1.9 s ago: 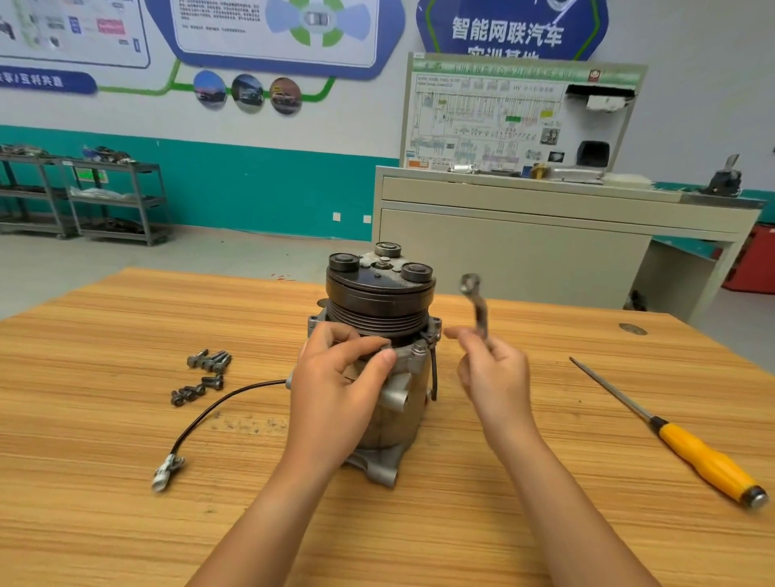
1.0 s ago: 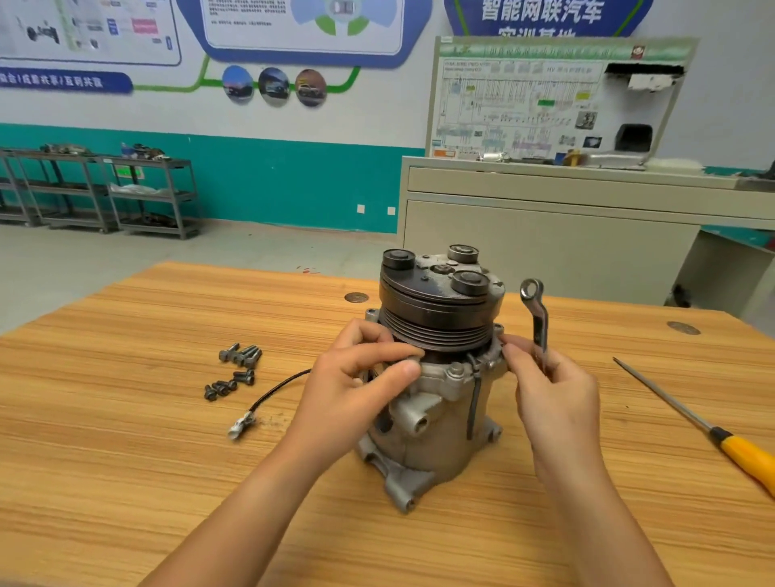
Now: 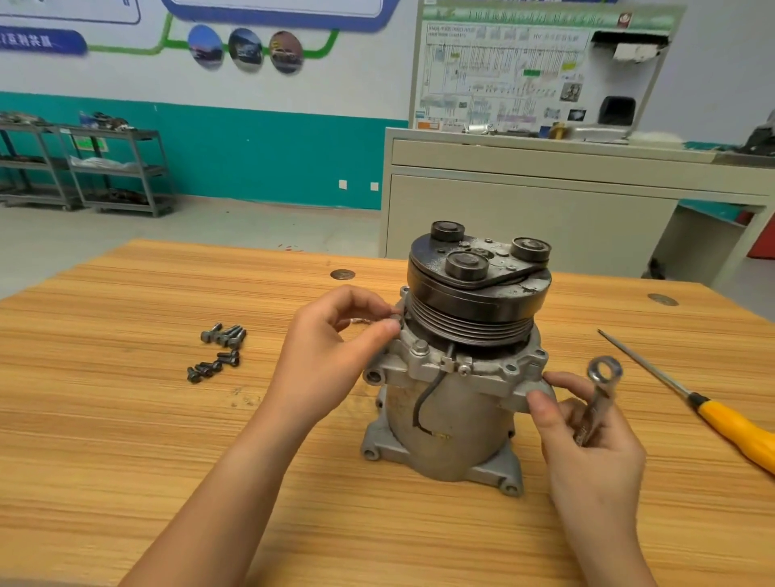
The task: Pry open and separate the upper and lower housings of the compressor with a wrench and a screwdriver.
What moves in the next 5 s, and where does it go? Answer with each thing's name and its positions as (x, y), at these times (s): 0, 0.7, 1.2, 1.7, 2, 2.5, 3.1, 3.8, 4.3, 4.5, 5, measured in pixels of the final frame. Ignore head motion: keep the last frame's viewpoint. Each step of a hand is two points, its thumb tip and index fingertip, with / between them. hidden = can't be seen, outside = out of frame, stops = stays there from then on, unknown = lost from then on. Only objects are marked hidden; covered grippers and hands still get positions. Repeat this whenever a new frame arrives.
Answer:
metal compressor with black pulley: (460, 361) (490, 352) stops
silver offset ring wrench: (587, 430) (575, 384) (573, 400) (573, 401) (572, 402) (572, 404) (571, 406) (571, 409) (573, 413) (571, 413) (569, 418)
short hex bolt: (398, 322) (467, 340) (464, 337) (467, 338) (466, 335) (466, 336) (466, 337) (464, 337) (471, 343) hidden hidden
left hand: (399, 324)/(395, 315) (485, 338)/(475, 323) (471, 337)/(464, 329) (493, 334)/(476, 317) (470, 337)/(477, 325) (490, 339)/(480, 325) (464, 340)/(481, 329) (481, 343)/(477, 321) (488, 326)/(504, 320) (489, 330)/(515, 330) (487, 323)/(491, 330)
right hand: (538, 397)/(538, 375) (557, 332)/(543, 337) (556, 349)/(555, 346) (551, 353)/(556, 347) (552, 355)/(549, 349) (552, 358)/(548, 351) (549, 360)/(549, 358) (549, 362)/(546, 361) (550, 363)/(547, 368) (548, 361)/(544, 368) (547, 367)/(542, 372)

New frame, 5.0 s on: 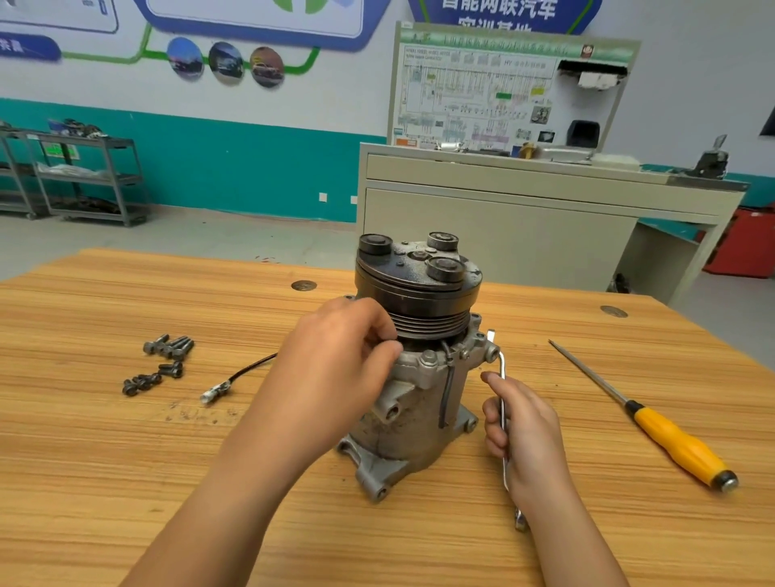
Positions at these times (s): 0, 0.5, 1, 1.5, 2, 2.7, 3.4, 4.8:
left hand: (408, 332)/(407, 338) (405, 342)/(401, 338) (405, 345)/(374, 327) (378, 346)/(387, 340) (411, 345)/(392, 343) (388, 345)/(410, 340) (397, 343)/(407, 336) (388, 339)/(400, 332)

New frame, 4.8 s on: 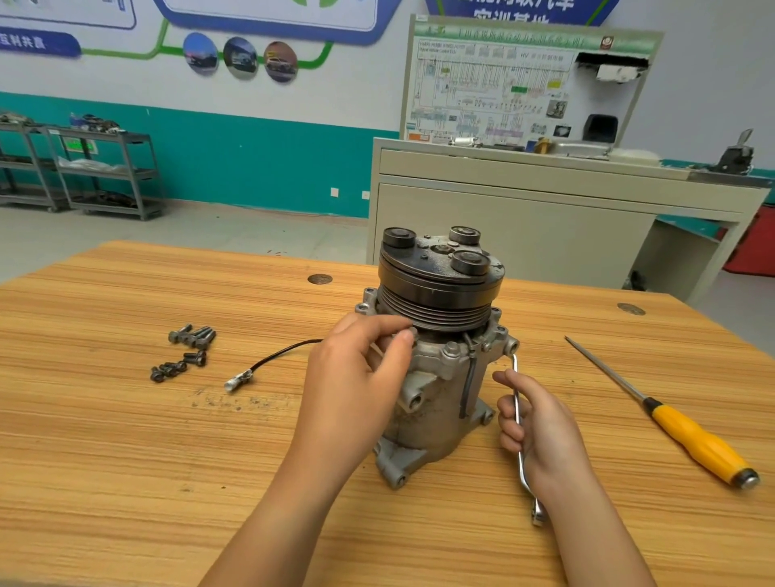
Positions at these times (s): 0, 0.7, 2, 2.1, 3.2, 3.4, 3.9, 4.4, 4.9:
left hand: (411, 330)/(423, 324) (431, 335)/(411, 334) (437, 343)/(431, 310) (426, 342)/(429, 304) (409, 328)/(424, 318) (412, 328)/(423, 323) (421, 329)/(422, 322) (417, 328)/(408, 334) (404, 332)/(420, 314)

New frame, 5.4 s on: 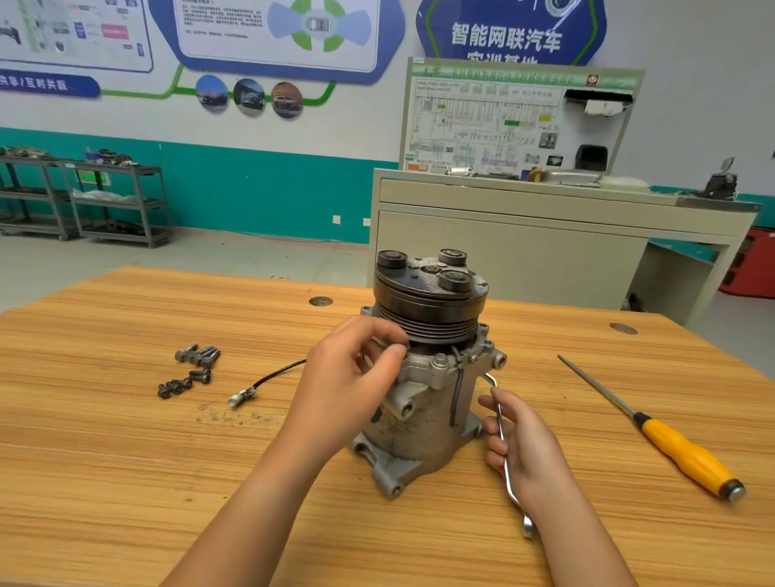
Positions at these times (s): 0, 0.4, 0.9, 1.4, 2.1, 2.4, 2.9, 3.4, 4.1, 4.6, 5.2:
silver offset ring wrench: (503, 449) (502, 448) (499, 449) (498, 450) (497, 452) (497, 451) (498, 453) (497, 455) (497, 456) (502, 455) (463, 410)
short hex bolt: (401, 345) (402, 344) (403, 342) (401, 346) (403, 342) (402, 343) (399, 346) (403, 342) (237, 385) (150, 395) (148, 394)
left hand: (404, 344)/(415, 341) (419, 342)/(429, 339) (418, 344)/(418, 325) (412, 342)/(429, 331) (415, 341)/(416, 335) (405, 341)/(406, 338) (417, 337)/(403, 329) (425, 340)/(406, 335) (249, 385)/(252, 372) (157, 394)/(150, 390) (324, 299)/(333, 291)
right hand: (486, 388)/(471, 399) (485, 388)/(472, 400) (480, 383)/(465, 398) (479, 385)/(466, 401) (475, 388)/(463, 405) (474, 388)/(464, 406) (475, 389)/(463, 406) (472, 390)/(462, 407) (471, 391)/(463, 407) (486, 398)/(473, 410) (392, 397)/(464, 347)

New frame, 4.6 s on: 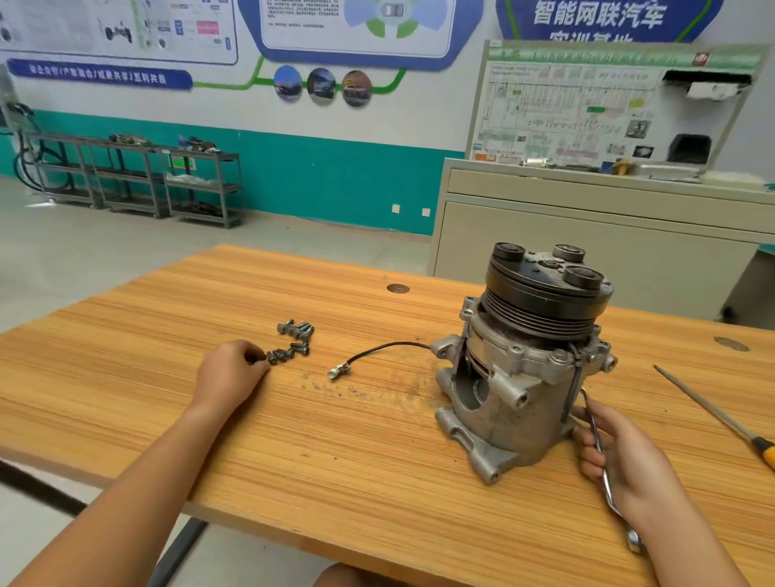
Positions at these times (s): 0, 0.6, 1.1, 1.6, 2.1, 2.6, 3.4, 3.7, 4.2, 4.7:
metal compressor with black pulley: (523, 357) (524, 358) (515, 354) (508, 352) (498, 351) (497, 350) (492, 350) (486, 347) (476, 340) (479, 340)
silver offset ring wrench: (601, 460) (578, 408) (610, 407) (618, 405) (687, 386) (657, 354) (657, 323) (600, 302) (652, 357) (634, 363)
left hand: (265, 360)/(259, 356) (429, 287)/(433, 280) (470, 306)/(472, 293) (491, 294)/(482, 266) (490, 325)/(435, 272) (485, 322)/(431, 274) (456, 315)/(440, 272) (447, 311)/(441, 272) (440, 289)/(456, 271) (440, 285)/(460, 274)
right hand: (584, 400)/(569, 411) (510, 387)/(574, 346) (541, 389)/(544, 355) (552, 386)/(577, 337) (654, 381)/(638, 373) (630, 331)/(607, 287) (644, 337)/(597, 311) (597, 316)/(580, 299) (631, 351)/(595, 305) (616, 368)/(575, 293)

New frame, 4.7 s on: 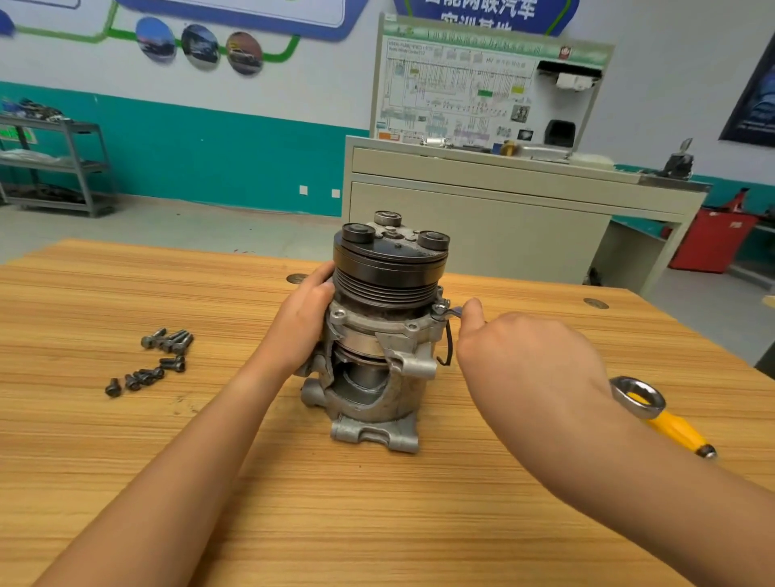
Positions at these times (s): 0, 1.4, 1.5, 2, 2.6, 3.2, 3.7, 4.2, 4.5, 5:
silver offset ring wrench: (521, 343) (529, 332) (519, 333) (522, 332) (529, 322) (489, 259) (527, 325) (516, 330) (526, 307) (521, 243)
left hand: (332, 276)/(354, 261) (305, 339)/(326, 336) (306, 338)/(328, 339) (307, 339)/(317, 347) (307, 343)/(317, 359) (303, 344)/(316, 355) (301, 347)/(311, 361) (302, 350)/(309, 364) stops
right hand: (505, 349)/(465, 275) (510, 329)/(482, 283) (509, 325)/(476, 282) (498, 329)/(453, 271) (487, 320)/(467, 271) (476, 262)/(468, 247) (515, 314)/(478, 267) (501, 330)/(471, 268) (503, 314)/(488, 298) (501, 242)/(492, 222)

